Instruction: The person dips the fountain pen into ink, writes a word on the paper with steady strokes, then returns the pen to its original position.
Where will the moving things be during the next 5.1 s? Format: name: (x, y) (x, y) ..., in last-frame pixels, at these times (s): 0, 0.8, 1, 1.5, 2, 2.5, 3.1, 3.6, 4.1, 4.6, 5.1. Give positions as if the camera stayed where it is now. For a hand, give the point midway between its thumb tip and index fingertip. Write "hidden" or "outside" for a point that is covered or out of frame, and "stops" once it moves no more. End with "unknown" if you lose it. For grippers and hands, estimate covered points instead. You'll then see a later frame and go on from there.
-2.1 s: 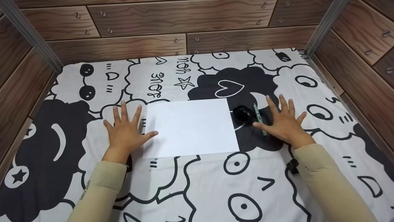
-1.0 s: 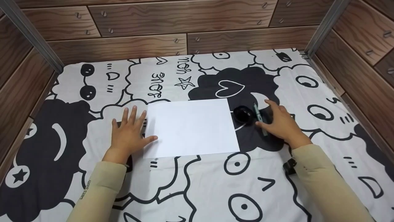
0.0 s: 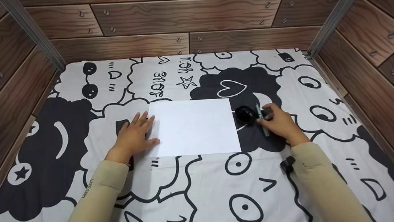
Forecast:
mint green fountain pen: (262, 120) (262, 120) (262, 120) (265, 119) (267, 112) (268, 110) (271, 107) (274, 108) stops
right hand: (264, 117) (263, 118) (263, 118) (265, 116) (268, 114) (270, 113) (272, 110) (275, 110) (272, 110) (269, 109) (262, 111)

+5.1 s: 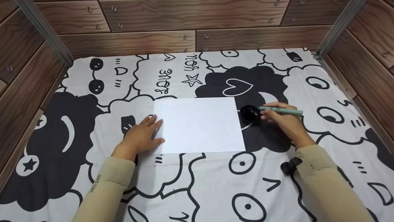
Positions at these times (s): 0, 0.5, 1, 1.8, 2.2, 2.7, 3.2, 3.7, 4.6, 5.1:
mint green fountain pen: (280, 110) (277, 109) (272, 110) (270, 110) (270, 110) (269, 111) (269, 111) (269, 111) (261, 105) (246, 101)
right hand: (268, 111) (266, 113) (263, 115) (260, 117) (260, 117) (260, 118) (259, 118) (259, 117) (251, 110) (238, 107)

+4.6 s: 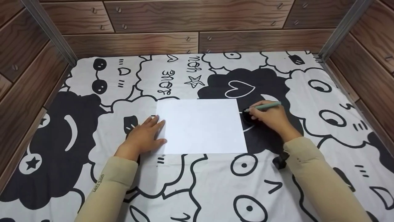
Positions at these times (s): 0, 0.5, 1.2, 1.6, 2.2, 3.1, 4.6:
mint green fountain pen: (263, 107) (248, 103) (224, 102) (211, 104) (205, 108) (213, 107) (226, 108)
right hand: (254, 112) (240, 109) (218, 108) (206, 111) (202, 115) (209, 115) (223, 115)

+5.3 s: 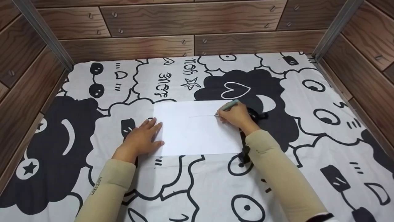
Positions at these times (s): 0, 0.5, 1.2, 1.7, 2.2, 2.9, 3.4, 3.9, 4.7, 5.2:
mint green fountain pen: (227, 109) (219, 104) (215, 103) (214, 104) (214, 108) (212, 112) (209, 115) (207, 118) (204, 120) (211, 112)
right hand: (223, 116) (216, 111) (213, 110) (212, 111) (212, 115) (209, 119) (206, 123) (204, 126) (202, 128) (207, 118)

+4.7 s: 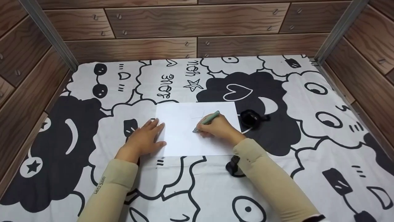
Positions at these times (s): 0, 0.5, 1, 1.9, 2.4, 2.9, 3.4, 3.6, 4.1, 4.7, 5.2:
mint green fountain pen: (206, 121) (213, 113) (217, 112) (218, 114) (221, 116) (225, 119) (228, 120) (229, 121) (233, 122) (237, 117) (244, 110)
right hand: (204, 129) (209, 120) (213, 118) (215, 120) (217, 122) (221, 125) (224, 127) (225, 128) (228, 130) (229, 121) (236, 111)

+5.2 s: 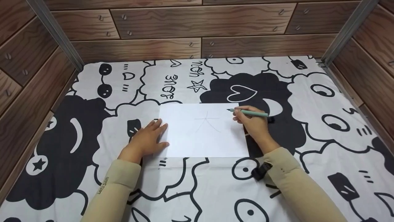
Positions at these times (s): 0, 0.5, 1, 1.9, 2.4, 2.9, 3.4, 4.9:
mint green fountain pen: (248, 112) (260, 109) (269, 108) (285, 112) (288, 113) (284, 118) (279, 124) (269, 129)
right hand: (240, 113) (251, 108) (260, 107) (276, 110) (279, 112) (276, 115) (279, 117) (271, 130)

